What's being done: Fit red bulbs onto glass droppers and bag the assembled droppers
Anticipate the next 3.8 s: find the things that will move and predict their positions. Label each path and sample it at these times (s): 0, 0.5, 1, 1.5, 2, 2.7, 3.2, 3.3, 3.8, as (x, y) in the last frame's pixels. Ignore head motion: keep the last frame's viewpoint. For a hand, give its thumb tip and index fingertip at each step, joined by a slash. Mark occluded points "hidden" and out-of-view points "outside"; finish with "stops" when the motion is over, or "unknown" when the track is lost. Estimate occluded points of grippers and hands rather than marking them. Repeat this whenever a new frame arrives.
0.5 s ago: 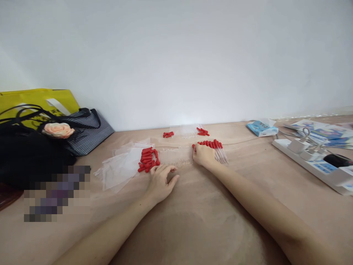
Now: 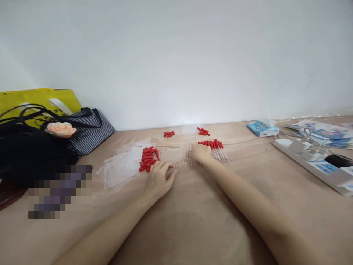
clear glass dropper tube: hidden (199, 151) (198, 168) (194, 169) (190, 172) (188, 175) (190, 179) (190, 179) (189, 175)
left hand: (173, 170)/(172, 168) (161, 161)/(156, 161) (178, 176)/(178, 177) (182, 175)/(184, 175) (181, 174)/(182, 173) (182, 175)/(184, 175) (185, 180)/(187, 182) (185, 181)/(187, 183) (183, 177)/(185, 175)
right hand: (192, 153)/(193, 153) (200, 153)/(203, 155) (201, 170)/(202, 172) (198, 172)/(194, 171) (195, 175)/(191, 173) (194, 177)/(188, 176) (194, 179)/(192, 182) (193, 179)/(191, 183) (193, 177)/(191, 176)

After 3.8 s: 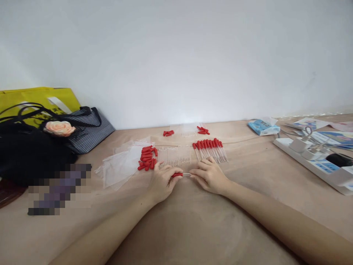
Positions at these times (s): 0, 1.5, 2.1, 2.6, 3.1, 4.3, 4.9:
red rubber bulb: (178, 174) (195, 143) stops
clear glass dropper tube: (188, 174) hidden hidden hidden (197, 155) stops
red rubber bulb: hidden (145, 157) (148, 162) (177, 167) (183, 176) (181, 175) (184, 178)
clear glass dropper tube: hidden hidden hidden (197, 150) (193, 166) (188, 175) (190, 177)
left hand: (181, 176)/(183, 175) (153, 156)/(151, 155) (158, 164)/(152, 164) (172, 169)/(172, 169) (184, 177)/(188, 174) (183, 175)/(184, 178) (186, 178)/(187, 178)
right hand: (191, 176)/(190, 175) (192, 151)/(194, 152) (188, 152)/(191, 152) (199, 156)/(199, 158) (202, 170)/(192, 165) (194, 178)/(188, 177) (192, 177)/(189, 176)

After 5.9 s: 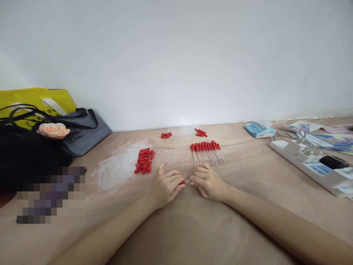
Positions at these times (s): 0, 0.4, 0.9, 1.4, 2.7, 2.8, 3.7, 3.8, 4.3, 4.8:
red rubber bulb: (182, 183) (180, 179) (188, 143) (189, 148) stops
clear glass dropper tube: (189, 182) (187, 178) (193, 151) hidden (191, 159) stops
clear glass dropper tube: hidden hidden hidden hidden (199, 165) (194, 169) (190, 171) (189, 170) (188, 173) (188, 177)
left hand: (184, 183)/(183, 185) (181, 179)/(181, 183) (170, 174)/(170, 170) (171, 175)/(170, 177) (176, 174)/(177, 175) (177, 178)/(179, 179) (178, 174)/(182, 173) (179, 174)/(182, 173) (179, 173)/(181, 175) (180, 177)/(183, 180)
right hand: (192, 183)/(192, 184) (193, 178)/(190, 178) (195, 154)/(192, 148) (190, 156)/(189, 155) (208, 168)/(199, 164) (207, 172)/(199, 169) (200, 173)/(192, 170) (199, 173)/(192, 170) (195, 177)/(188, 175) (195, 178)/(187, 176)

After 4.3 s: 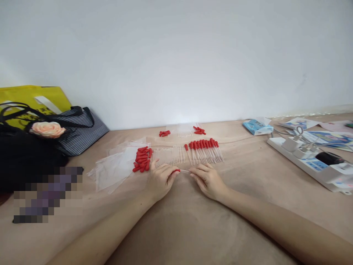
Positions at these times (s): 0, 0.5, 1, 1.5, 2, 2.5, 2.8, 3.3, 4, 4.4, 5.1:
red rubber bulb: (176, 172) (177, 175) (179, 180) (178, 177) (188, 149) (186, 146) stops
clear glass dropper tube: (186, 171) (186, 175) (186, 178) (187, 175) (194, 155) hidden hidden hidden hidden (188, 156) (188, 156)
red rubber bulb: hidden hidden hidden hidden hidden hidden hidden (140, 153) (151, 147) (170, 179) (169, 178)
left hand: (177, 172)/(179, 173) (179, 175)/(181, 178) (181, 180)/(182, 181) (181, 178)/(182, 178) (174, 173)/(173, 163) (174, 174)/(173, 173) (174, 175)/(173, 174) (147, 152)/(144, 153) (148, 151)/(146, 151) (169, 183)/(169, 184) (169, 178)/(172, 180)
right hand: (193, 175)/(187, 173) (194, 176)/(185, 174) (192, 179)/(187, 180) (192, 176)/(186, 174) (196, 159)/(193, 156) (190, 153)/(189, 150) (190, 154)/(188, 152) (184, 154)/(186, 153) (185, 152)/(188, 153) (196, 168)/(196, 170) (197, 172)/(197, 174)

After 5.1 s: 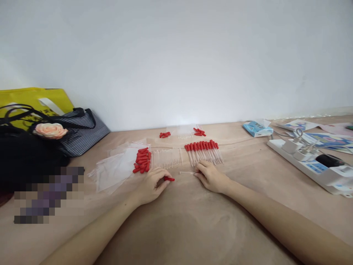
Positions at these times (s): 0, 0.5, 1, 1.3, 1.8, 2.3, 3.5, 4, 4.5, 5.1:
red rubber bulb: (169, 179) (171, 176) (173, 173) (174, 174) (175, 178) (176, 180) (175, 171) (182, 148) stops
clear glass dropper tube: (188, 173) (186, 173) (183, 171) (182, 174) (183, 178) (183, 180) (185, 174) hidden hidden hidden
left hand: (169, 180)/(172, 181) (174, 179)/(175, 178) (175, 176)/(175, 175) (175, 176)/(178, 175) (177, 179)/(178, 182) (178, 181)/(179, 183) (174, 174)/(174, 167) (159, 165)/(157, 161) (143, 158)/(142, 159) (138, 158)/(138, 159)
right hand: (197, 174)/(197, 176) (192, 172)/(195, 173) (191, 175)/(186, 175) (189, 179)/(185, 177) (189, 180)/(186, 180) (188, 180)/(186, 181) (188, 175)/(187, 175) (185, 155)/(184, 149) (183, 156)/(183, 155) (181, 156)/(182, 154)

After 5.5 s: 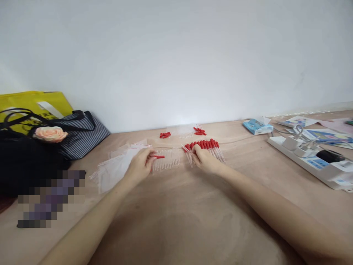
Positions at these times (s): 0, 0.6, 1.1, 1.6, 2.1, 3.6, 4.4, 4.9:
red rubber bulb: (160, 158) (178, 177) (178, 173) (179, 173) (183, 177) stops
clear glass dropper tube: (188, 150) (192, 170) (188, 172) (188, 174) stops
left hand: (154, 158)/(156, 155) (180, 178)/(182, 178) (180, 175)/(183, 172) (180, 174)/(183, 173) (184, 176)/(186, 176) (182, 179)/(183, 181) (184, 181)/(186, 179) (181, 179)/(185, 177)
right hand: (192, 155)/(191, 156) (200, 171)/(195, 171) (196, 174)/(192, 175) (196, 177)/(193, 178) (193, 179)/(193, 180) (195, 177)/(190, 179) (191, 179)/(188, 178) (195, 176)/(191, 176)

